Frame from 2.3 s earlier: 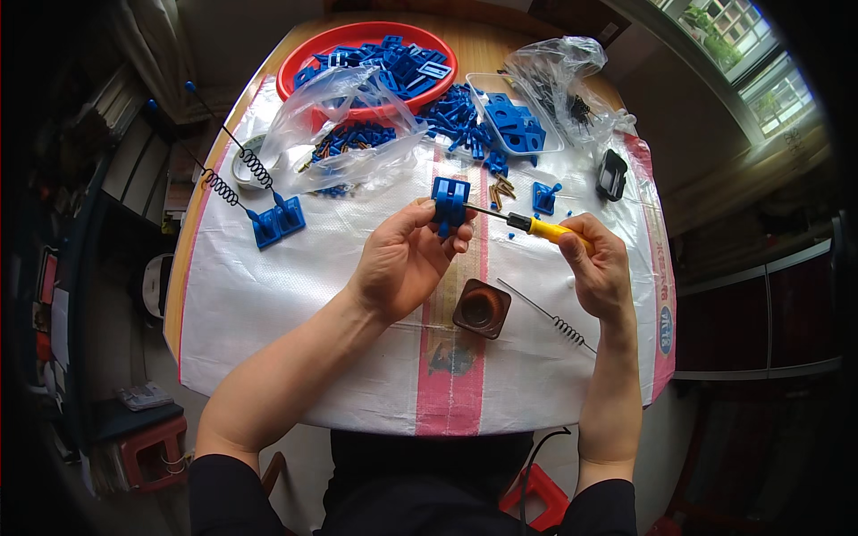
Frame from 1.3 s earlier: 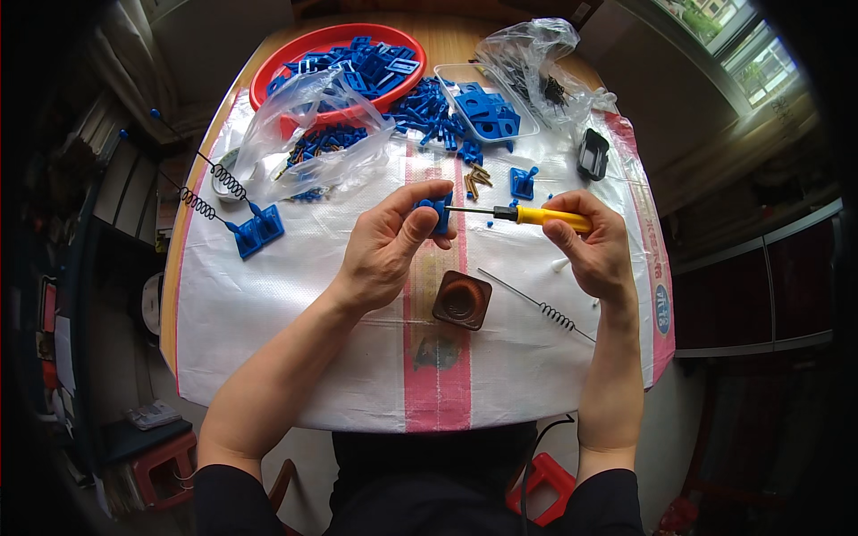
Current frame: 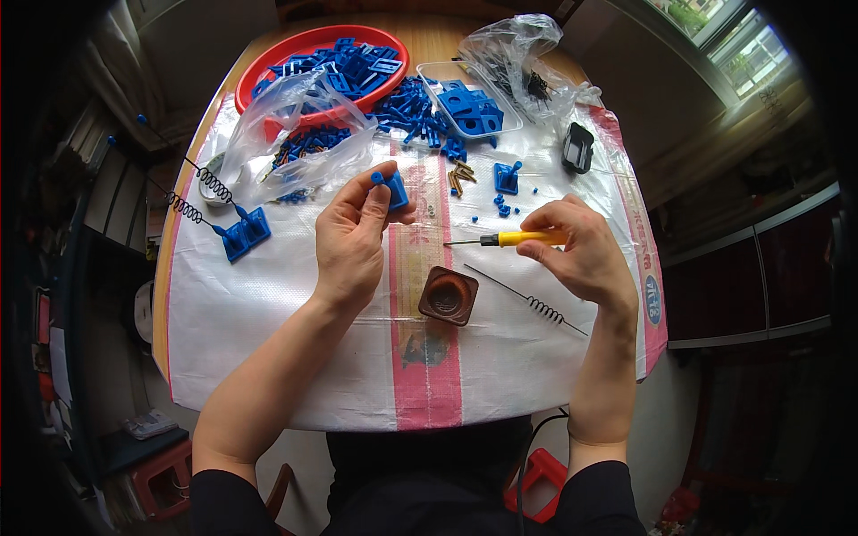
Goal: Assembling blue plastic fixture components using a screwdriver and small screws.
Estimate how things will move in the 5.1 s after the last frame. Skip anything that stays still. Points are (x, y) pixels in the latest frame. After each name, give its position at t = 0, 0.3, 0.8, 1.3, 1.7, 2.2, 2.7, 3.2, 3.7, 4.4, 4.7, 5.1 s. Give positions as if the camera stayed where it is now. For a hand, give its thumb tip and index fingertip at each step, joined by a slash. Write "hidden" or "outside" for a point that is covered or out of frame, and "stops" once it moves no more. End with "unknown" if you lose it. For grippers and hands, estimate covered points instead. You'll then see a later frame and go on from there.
blue plastic swivel base: (391, 190) (417, 209) (444, 222) (450, 224) (438, 219) (416, 213) (423, 223) (410, 243) (414, 262) (401, 291) stops
yellow-handled screwdriver: (509, 239) (497, 253) (499, 250) stops
black coiled wire antenna: (544, 310) (544, 310) (544, 310) (544, 310) (544, 310) (544, 310) (544, 310) (544, 306) (565, 255) (483, 217) (438, 207) (367, 227)
left hand: (387, 185)/(399, 169) (409, 202)/(424, 187) (440, 245)/(447, 198) (445, 243)/(455, 203) (438, 231)/(443, 195) (415, 204)/(423, 194) (427, 209)/(426, 208) (410, 235)/(408, 230) (407, 263)/(412, 251) (412, 208)/(416, 191) (429, 133)/(456, 145) (398, 189)/(415, 188)
right hand: (525, 246)/(533, 230) (511, 265)/(520, 248) (459, 257)/(457, 232) (462, 258)/(466, 233) (470, 247)/(486, 208) (584, 176)/(589, 173) (706, 216)/(694, 207) (552, 323)/(560, 309) (570, 277)/(572, 268) (482, 202)/(475, 197) (463, 206)/(466, 193) (570, 164)/(572, 165)

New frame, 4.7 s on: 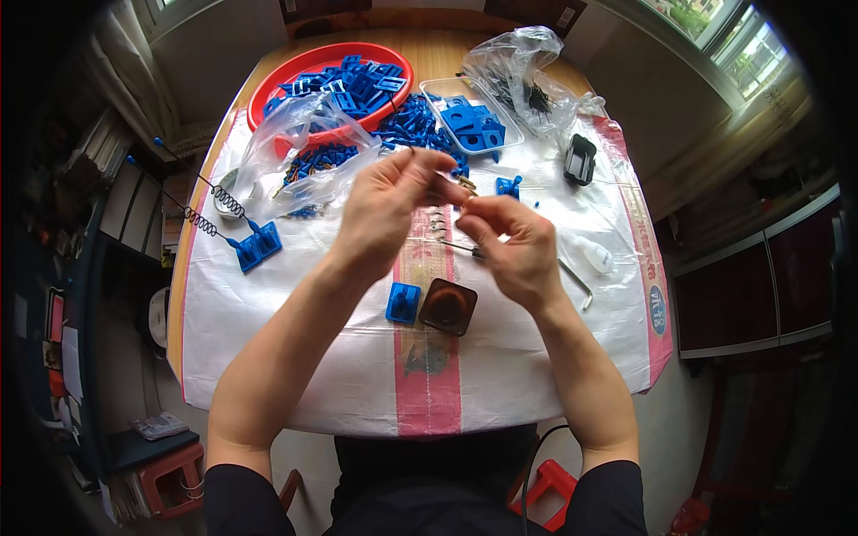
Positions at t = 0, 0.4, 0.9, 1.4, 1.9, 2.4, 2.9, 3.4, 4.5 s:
black coiled wire antenna: (438, 222) (373, 241) (385, 237) (389, 232) (471, 170) (473, 168) (365, 241) (353, 251) hidden
small white glue bottle: (594, 255) (594, 255) (594, 255) (604, 255) (612, 260) (651, 251) (621, 246) (588, 256) hidden
blue plastic swivel base: (508, 188) (508, 188) (508, 188) (508, 188) (523, 197) (511, 185) stops
left hand: (426, 152)/(454, 163) (401, 206)/(418, 204) (419, 225)/(421, 220) (423, 217)/(426, 214) (519, 183)/(515, 161) (510, 179)/(502, 164) (398, 225)/(396, 222) (385, 235)/(382, 233) unknown
right hand: (463, 221)/(466, 209) (567, 177)/(569, 179) (600, 261)/(612, 235) (599, 264)/(606, 242) (603, 260)/(613, 244) (644, 248)/(646, 236) (612, 250)/(618, 235) (591, 265)/(592, 249) unknown

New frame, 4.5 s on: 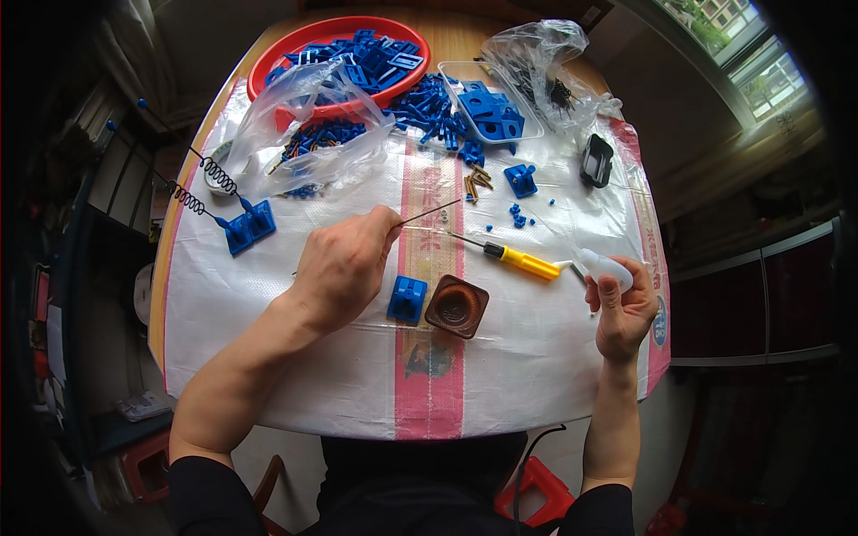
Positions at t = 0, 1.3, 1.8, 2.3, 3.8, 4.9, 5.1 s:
black coiled wire antenna: hidden (423, 200) (458, 205) (390, 202) (398, 248) stops
small white glue bottle: hidden (640, 260) (646, 261) (649, 267) (590, 277) stops
tiny blue plastic cap: (489, 228) (489, 228) hidden hidden (433, 207) stops

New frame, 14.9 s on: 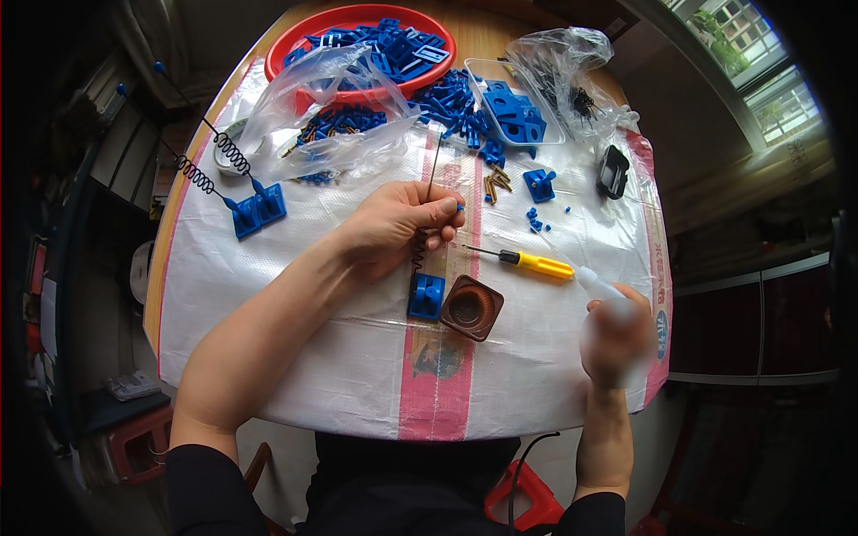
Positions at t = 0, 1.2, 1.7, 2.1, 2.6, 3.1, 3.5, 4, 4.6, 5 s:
black coiled wire antenna: (418, 248) (417, 247) (416, 247) (413, 246) (413, 245) (412, 246) (411, 249) (411, 251) (594, 178) (634, 251)
small white glue bottle: (602, 291) (605, 291) (644, 269) (630, 269) (631, 266) (618, 271) (616, 277) (616, 277) hidden hidden
tiny blue plastic cap: (460, 208) (457, 206) (455, 205) (450, 203) (451, 203) (450, 204) (453, 207) (458, 224) stops
right hand: (593, 303)/(607, 290) (595, 303)/(608, 290) (654, 275)/(638, 265) (635, 265)/(632, 254) (619, 263)/(619, 251) (609, 269)/(622, 257) (618, 245)/(629, 233) (432, 154)/(431, 168) (611, 122)/(605, 115) (572, 222)/(551, 202)

